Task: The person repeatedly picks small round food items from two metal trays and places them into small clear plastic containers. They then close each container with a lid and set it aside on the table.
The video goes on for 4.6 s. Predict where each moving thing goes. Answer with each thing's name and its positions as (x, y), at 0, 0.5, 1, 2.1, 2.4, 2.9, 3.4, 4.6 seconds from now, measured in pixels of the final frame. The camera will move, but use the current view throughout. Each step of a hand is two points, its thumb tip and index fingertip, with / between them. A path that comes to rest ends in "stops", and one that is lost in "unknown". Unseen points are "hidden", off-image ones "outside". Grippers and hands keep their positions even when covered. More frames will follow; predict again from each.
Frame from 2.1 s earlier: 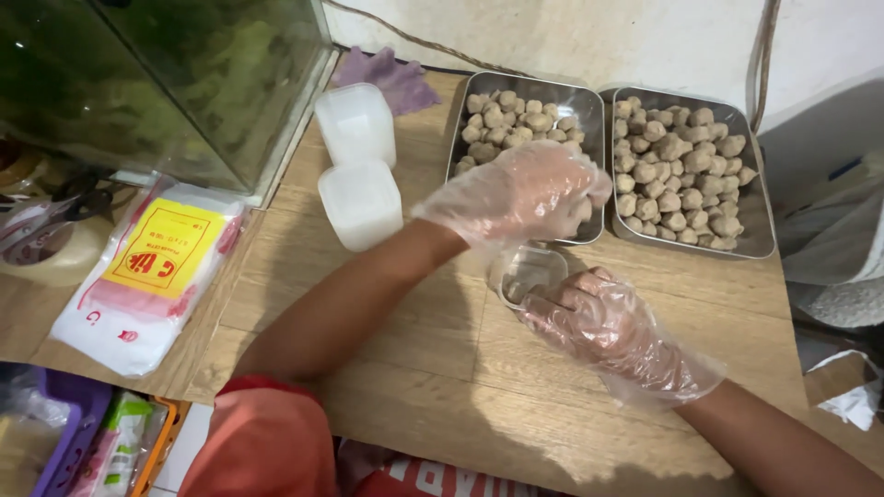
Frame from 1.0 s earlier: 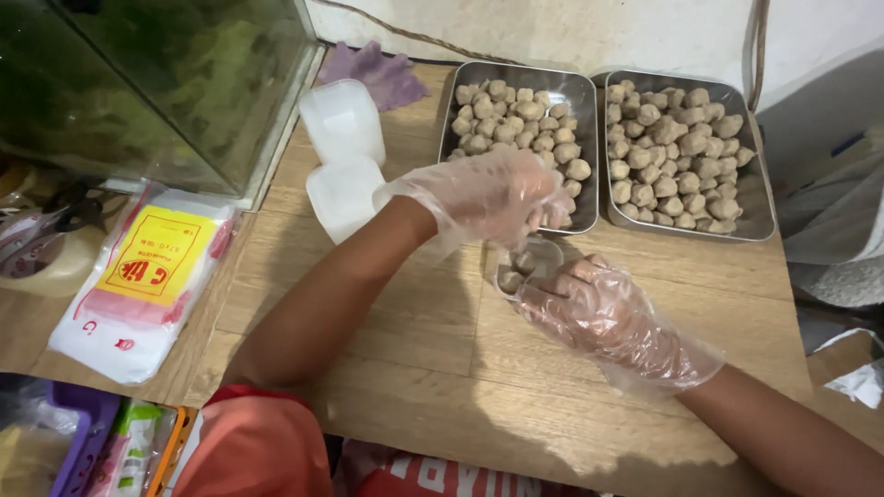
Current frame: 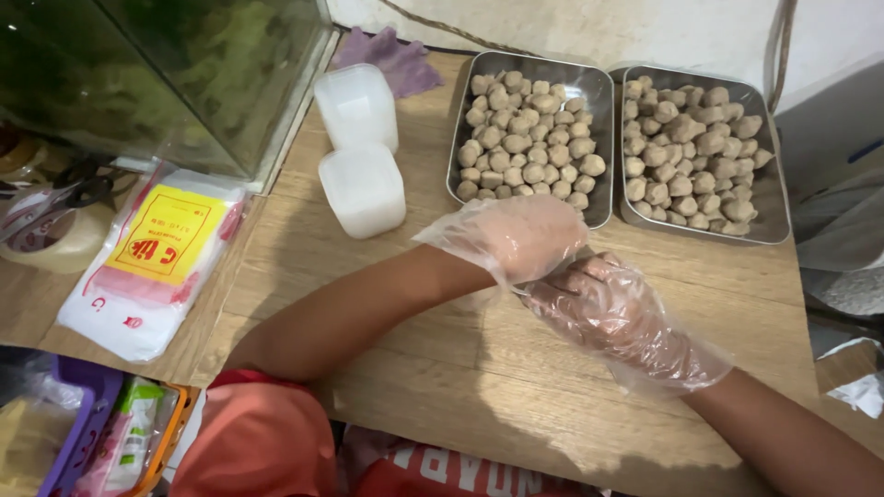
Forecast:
small clear plastic container: (539, 269) (534, 269) (527, 269) (515, 287) (517, 289) (510, 287) (498, 282) (561, 338)
clear plastic lid: hidden hidden (356, 182) (513, 264) (523, 283) (512, 284) (501, 280) (561, 334)
left hand: (546, 260)/(548, 266) (427, 185)/(377, 133) (380, 219)/(344, 138) (510, 315)/(511, 217) (519, 331)/(532, 247) (504, 332)/(507, 278) (488, 321)/(509, 280) (521, 369)/(561, 315)
right hand: (532, 292)/(524, 290) (553, 289)/(528, 281) (536, 294)/(517, 287) (532, 324)/(528, 314) (565, 305)/(564, 294) (571, 284)/(558, 269) (405, 175)/(402, 181) (365, 122)/(343, 140)

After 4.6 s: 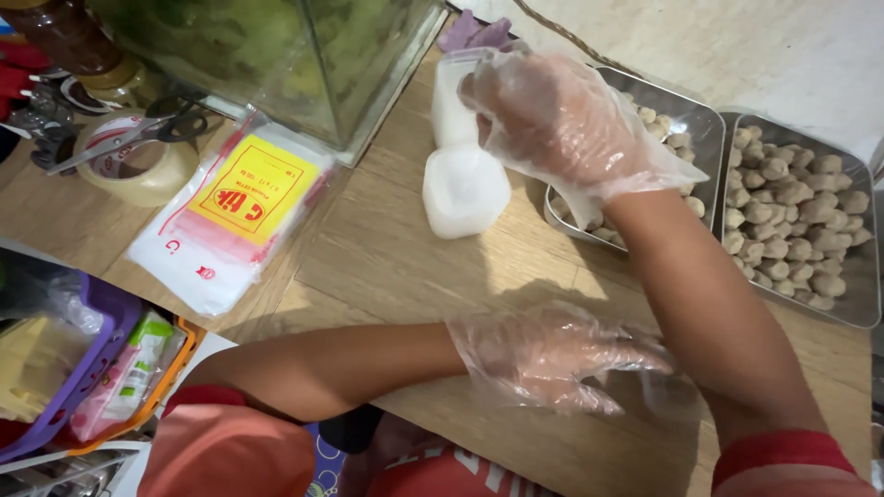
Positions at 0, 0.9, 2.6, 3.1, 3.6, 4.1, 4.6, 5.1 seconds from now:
small clear plastic container: (466, 80) (610, 221) (630, 306) (620, 308) (621, 314) (632, 303) (633, 305) (644, 304)
left hand: (617, 409)/(672, 365) (599, 378)/(637, 359) (715, 230)/(717, 215) (702, 218)/(691, 211) (659, 289)/(663, 294) (689, 278)/(681, 300) (662, 151)/(662, 147) (655, 160)/(671, 154)
right hand: (518, 125)/(488, 138) (660, 238)/(630, 227) (632, 360)/(626, 333) (641, 350)/(637, 337) (645, 345)/(639, 332) (670, 333)/(645, 322) (658, 356)/(644, 328) (664, 348)/(649, 329)

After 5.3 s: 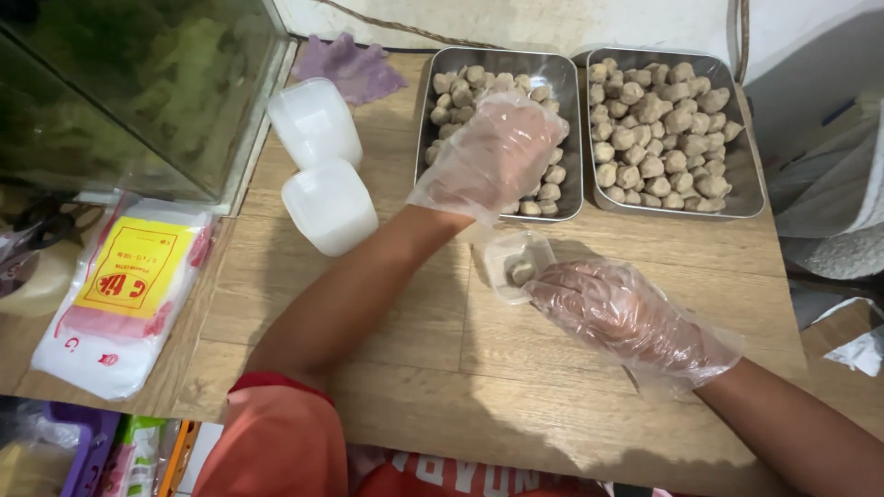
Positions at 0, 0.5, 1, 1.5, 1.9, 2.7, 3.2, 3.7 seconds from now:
left hand: (523, 145)/(546, 129) (511, 220)/(504, 220) (531, 203)/(507, 208) (518, 209)/(546, 210) (509, 147)/(528, 145) (508, 232)/(513, 226) (529, 214)/(530, 214) (499, 162)/(490, 173)
right hand: (560, 293)/(541, 278) (538, 299)/(527, 285) (549, 293)/(540, 278) (549, 301)/(537, 273) (540, 288)/(532, 282) stops

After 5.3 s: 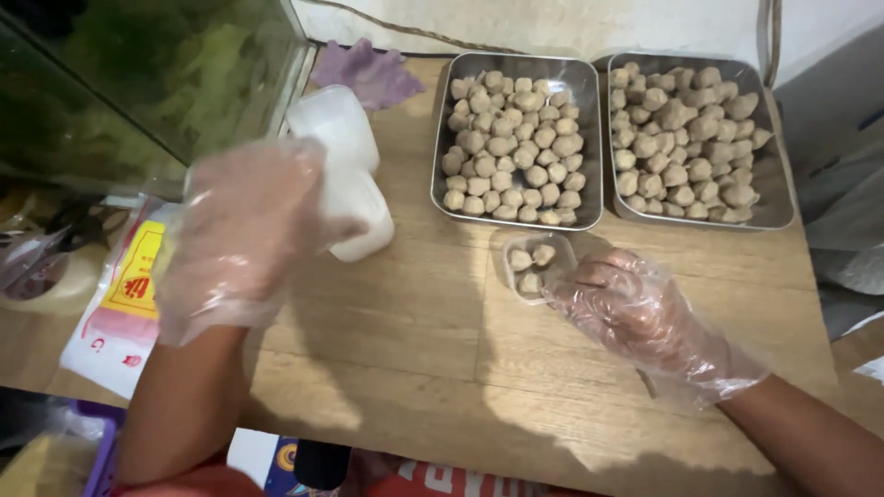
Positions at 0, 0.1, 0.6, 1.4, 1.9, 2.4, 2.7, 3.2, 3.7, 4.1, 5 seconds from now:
small clear plastic container: (539, 266) (541, 263) (535, 260) hidden hidden (529, 268) (542, 276) (545, 280) (572, 322) hidden hidden
clear plastic lid: hidden (348, 201) (346, 200) (596, 304) (598, 281) (566, 277) (555, 272) (548, 273) (581, 316) hidden hidden
small clear plastic container: hidden hidden hidden hidden hidden hidden hidden hidden hidden (321, 116) (333, 73)
left hand: (324, 246)/(302, 192) (368, 245)/(299, 204) (356, 252)/(307, 164) (558, 349)/(578, 238) (579, 320)/(570, 236) (528, 289)/(528, 207) (542, 310)/(540, 213) (523, 312)/(532, 275) (559, 336)/(574, 302) (589, 323)/(613, 310) (583, 359)/(617, 351)
right hand: (566, 292)/(561, 285) (567, 291)/(564, 283) (561, 293)/(552, 280) (614, 323)/(582, 209) (677, 251)/(621, 232) (547, 310)/(544, 246) (547, 311)/(545, 251) (556, 315)/(555, 264) (441, 222)/(415, 170) (371, 153)/(365, 122) (360, 125)/(382, 124)

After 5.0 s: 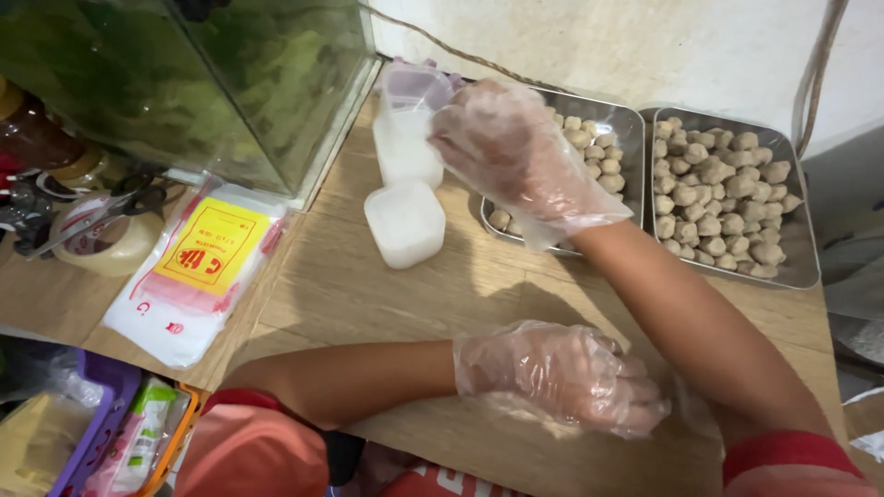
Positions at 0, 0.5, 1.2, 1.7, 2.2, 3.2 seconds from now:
small clear plastic container: (416, 94) (521, 164) (589, 274) (564, 303) (561, 311) (562, 305)
left hand: (623, 393)/(658, 390) (636, 462)/(669, 476) (613, 212)/(645, 182) (442, 111)/(466, 94) (478, 133)/(454, 115) (560, 265)/(540, 264)
right hand: (434, 144)/(452, 147) (532, 195)/(531, 192) (593, 319)/(598, 299) (571, 343)/(568, 314) (602, 327)/(562, 301) (575, 329)/(558, 307)

